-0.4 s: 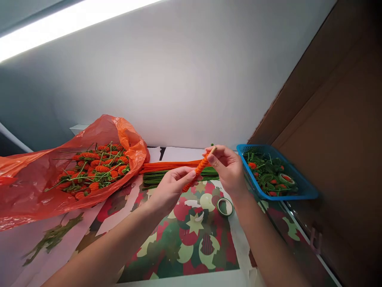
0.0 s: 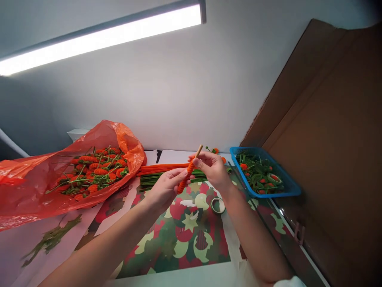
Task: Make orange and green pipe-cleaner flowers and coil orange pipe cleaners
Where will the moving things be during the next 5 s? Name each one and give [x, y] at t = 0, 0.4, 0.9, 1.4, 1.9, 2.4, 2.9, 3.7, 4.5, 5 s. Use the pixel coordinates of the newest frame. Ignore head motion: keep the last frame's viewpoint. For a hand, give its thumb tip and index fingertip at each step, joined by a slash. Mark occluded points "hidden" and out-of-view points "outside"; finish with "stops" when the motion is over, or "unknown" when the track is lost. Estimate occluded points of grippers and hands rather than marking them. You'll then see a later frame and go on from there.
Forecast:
coiled orange pipe cleaner: [187, 174] [193, 176] [193, 163] [190, 165] [193, 153] [185, 161] [190, 167] [183, 165] [183, 167] [183, 171]
thin wooden stick: [198, 151] [210, 149] [204, 150] [203, 152] [217, 147] [209, 159] hidden hidden hidden hidden
left hand: [193, 172]/[192, 176] [195, 174]/[198, 179] [190, 170]/[194, 175] [189, 168]/[194, 175] [175, 160]/[175, 157] [178, 159]/[177, 159] [177, 163]/[175, 166] [171, 155]/[169, 160] [167, 154]/[166, 158] [177, 160]/[170, 168]
right hand: [193, 160]/[189, 160] [204, 158]/[199, 158] [198, 157]/[194, 160] [197, 157]/[192, 160] [211, 148]/[210, 147] [194, 160]/[193, 158] [194, 171]/[190, 167] [188, 170]/[188, 172] [187, 164]/[184, 174] [186, 177]/[189, 180]

